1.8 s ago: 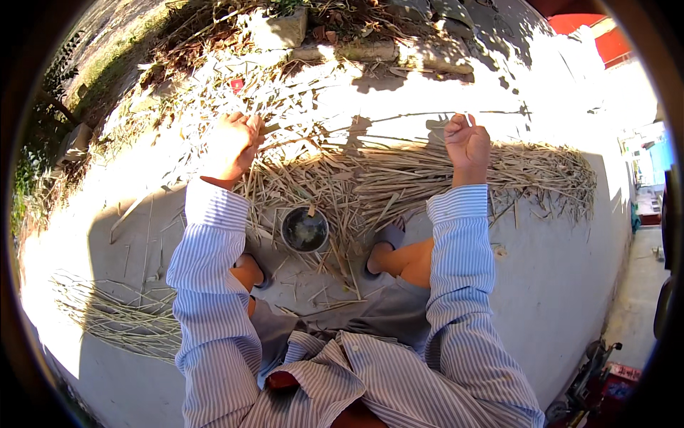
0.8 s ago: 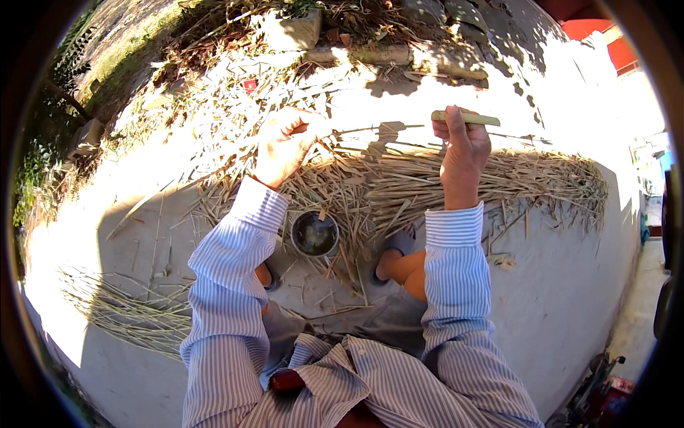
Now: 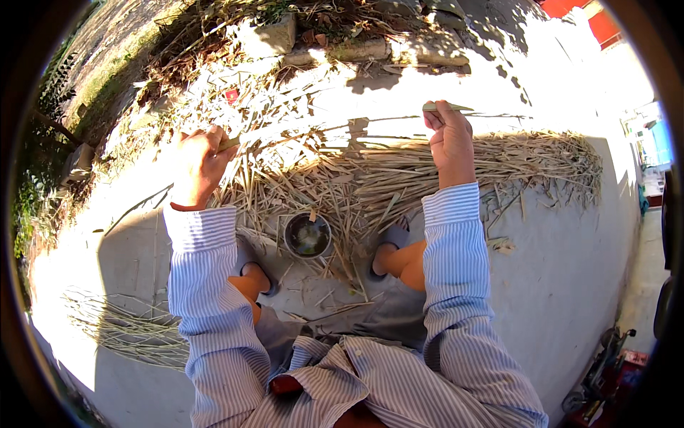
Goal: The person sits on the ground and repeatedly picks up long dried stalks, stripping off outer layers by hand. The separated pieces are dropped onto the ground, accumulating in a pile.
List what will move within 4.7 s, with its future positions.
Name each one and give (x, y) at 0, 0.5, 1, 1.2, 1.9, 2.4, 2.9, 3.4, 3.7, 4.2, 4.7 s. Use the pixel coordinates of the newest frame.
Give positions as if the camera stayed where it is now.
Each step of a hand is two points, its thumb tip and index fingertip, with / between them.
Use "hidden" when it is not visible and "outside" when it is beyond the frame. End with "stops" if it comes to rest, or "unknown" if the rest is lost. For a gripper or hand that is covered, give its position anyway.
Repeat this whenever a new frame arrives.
long dried stalk: (315, 125) (285, 152) (288, 158) (287, 157) (279, 151) (266, 157) (280, 154) (258, 154) (257, 153) (269, 148) (279, 139)
left hand: (241, 152)/(231, 144) (275, 166)/(262, 160) (318, 151)/(306, 141) (314, 144)/(310, 142) (289, 157)/(281, 145) (182, 124)/(185, 127) (286, 145)/(285, 132) (255, 150)/(246, 146) (241, 148)/(238, 139) (241, 168)/(236, 161) (269, 139)/(256, 138)
right hand: (435, 101)/(428, 104) (382, 109)/(375, 103) (351, 114)/(344, 108) (349, 112)/(341, 107) (369, 103)/(364, 100) (374, 109)/(372, 110) (326, 121)/(319, 123) (316, 124)/(308, 126) (336, 113)/(325, 114) (377, 95)/(373, 95) (364, 110)/(356, 103)

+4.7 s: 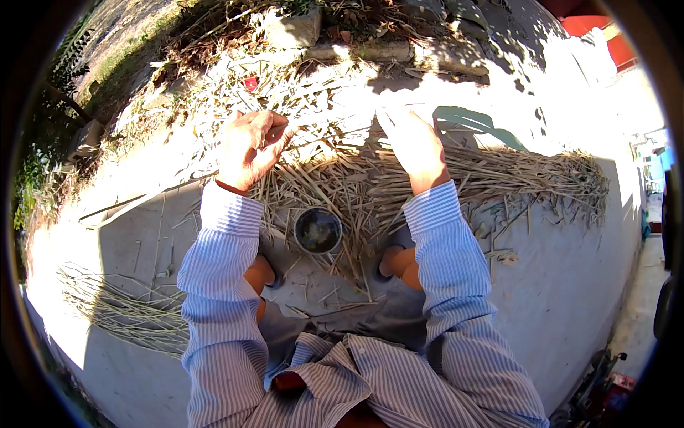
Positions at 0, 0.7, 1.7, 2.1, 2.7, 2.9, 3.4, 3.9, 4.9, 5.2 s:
long dried stalk: (305, 131) (306, 114) (284, 121) (290, 122) (309, 118) (302, 131) (304, 128) (309, 122) (277, 134) (276, 142)
left hand: (295, 129)/(281, 126) (287, 121)/(282, 108) (267, 127)/(259, 113) (231, 103)/(230, 105) (249, 135)/(237, 131) (294, 140)/(285, 129) (295, 135)/(284, 131) (311, 125)/(300, 123) (247, 128)/(241, 125) (282, 145)/(282, 144)
right hand: (393, 110)/(384, 102) (403, 111)/(399, 101) (422, 113)/(418, 112) (424, 112)/(415, 112) (438, 109)/(421, 102) (392, 109)/(383, 102) (408, 108)/(401, 99) (414, 106)/(400, 99) (414, 107)/(413, 127) (417, 105)/(418, 126)

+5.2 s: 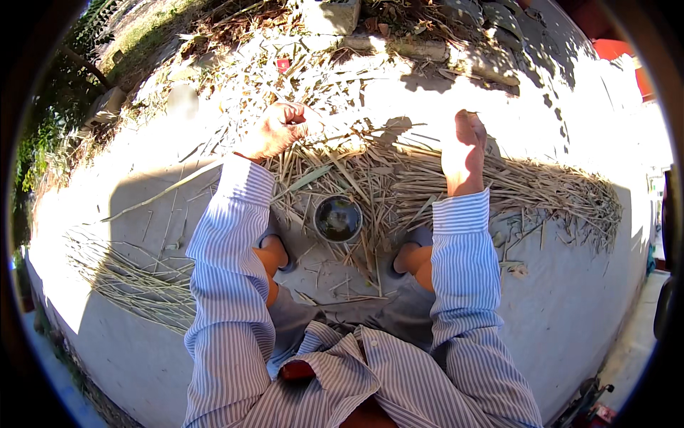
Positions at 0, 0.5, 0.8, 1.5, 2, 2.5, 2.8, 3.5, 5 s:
long dried stalk: (315, 123) (317, 121) (326, 122) (344, 126) (342, 127) (346, 118) (339, 123) (339, 123) (339, 137)
left hand: (321, 127)/(320, 126) (320, 120)/(315, 117) (274, 96)/(274, 95) (328, 123)/(320, 121) (343, 129)/(338, 118) (353, 121)/(342, 118) (348, 123)/(338, 122) (339, 124)/(325, 128) (390, 120)/(385, 126)
right hand: (460, 107)/(458, 127) (477, 104)/(469, 114) (477, 106)/(475, 128) (484, 108)/(474, 115) (463, 102)/(458, 100) (432, 104)/(425, 102) (424, 108)/(424, 102) (424, 107)/(425, 103) (448, 111)/(428, 112)

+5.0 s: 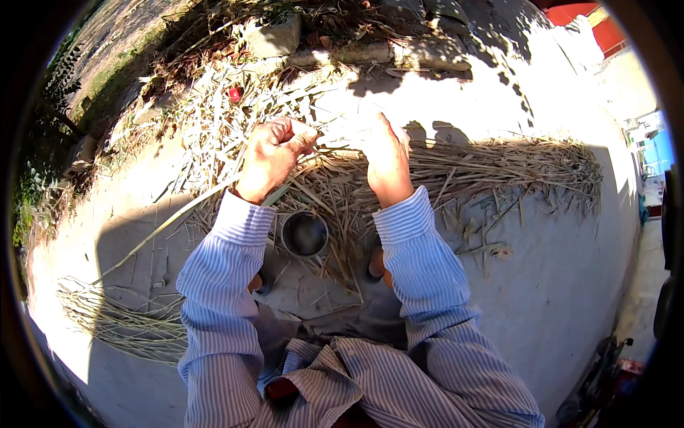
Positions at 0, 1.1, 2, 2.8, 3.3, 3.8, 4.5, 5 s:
long dried stalk: (273, 157) (257, 164) (246, 162) (186, 193) (146, 305) (170, 350) hidden hidden
left hand: (315, 132)/(313, 138) (305, 136)/(299, 140) (301, 136)/(294, 136) (240, 157)/(232, 165) (162, 307)/(161, 300) (182, 356)/(182, 352) (260, 202)/(265, 202) (210, 168)/(204, 157)
right hand: (373, 109)/(356, 115) (357, 112)/(336, 119) (353, 113)/(340, 113) (367, 112)/(354, 107) (321, 148)/(316, 145) (405, 126)/(401, 129) (479, 198)/(476, 198) (438, 206)/(437, 207)

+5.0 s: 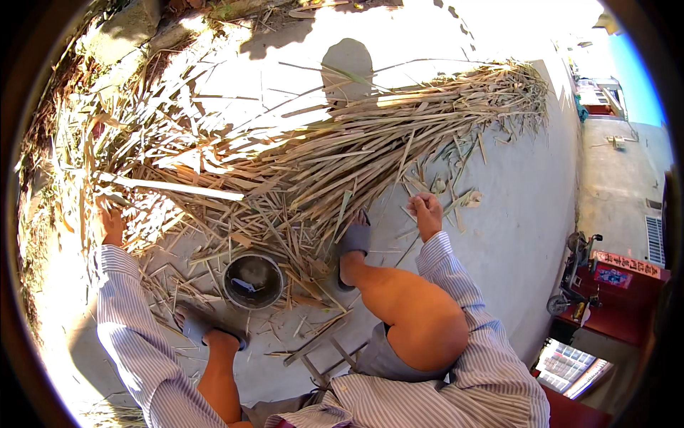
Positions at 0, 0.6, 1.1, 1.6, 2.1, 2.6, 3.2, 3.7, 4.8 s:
long dried stalk: hidden (323, 120) (355, 62) (375, 103) (406, 236) (299, 240) (266, 195) (262, 211) (217, 245)
left hand: (128, 211)/(117, 200) (264, 286)/(265, 281) (279, 270)/(275, 268) (154, 189)/(121, 153) (224, 344)/(175, 299) (200, 292)/(170, 277) (163, 275)/(127, 272) (193, 298)/(164, 259) (174, 291)/(154, 263)
right hand: (417, 196)/(415, 195) (312, 98)/(313, 107) (350, 45)/(347, 48) (321, 72)/(298, 75) (426, 196)/(400, 168) (300, 229)/(268, 203) (369, 118)/(345, 98) (393, 131)/(367, 107) (276, 177)/(265, 146)

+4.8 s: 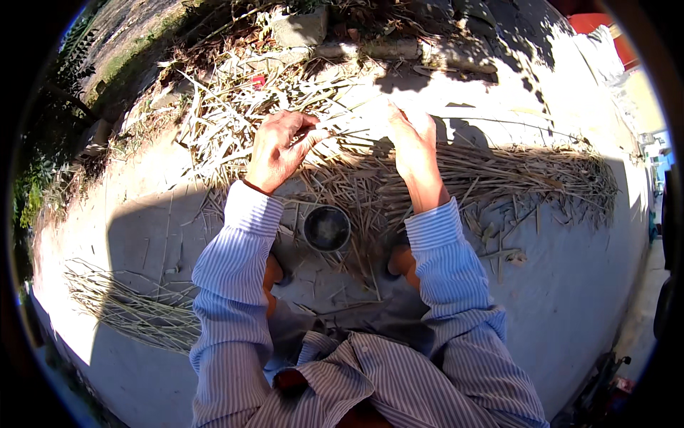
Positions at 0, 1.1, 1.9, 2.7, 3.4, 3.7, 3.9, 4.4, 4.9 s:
long dried stalk: (353, 124) (338, 115) (344, 119) (344, 121) (327, 121) (329, 120) (324, 124) (333, 133) (331, 126)
left hand: (323, 133)/(312, 126) (281, 135)/(274, 133) (266, 98)/(244, 82) (311, 131)/(304, 129) (262, 106)/(245, 96) (270, 136)/(262, 133) (245, 144)/(239, 139) (321, 138)/(316, 138) (301, 136)/(298, 135)
right hand: (387, 104)/(383, 98) (440, 97)/(450, 119) (408, 104)/(403, 101) (423, 103)/(418, 100) (422, 109)/(415, 109) (424, 103)/(419, 98) (424, 107)/(417, 105) (405, 111)/(404, 104) (418, 108)/(415, 97)

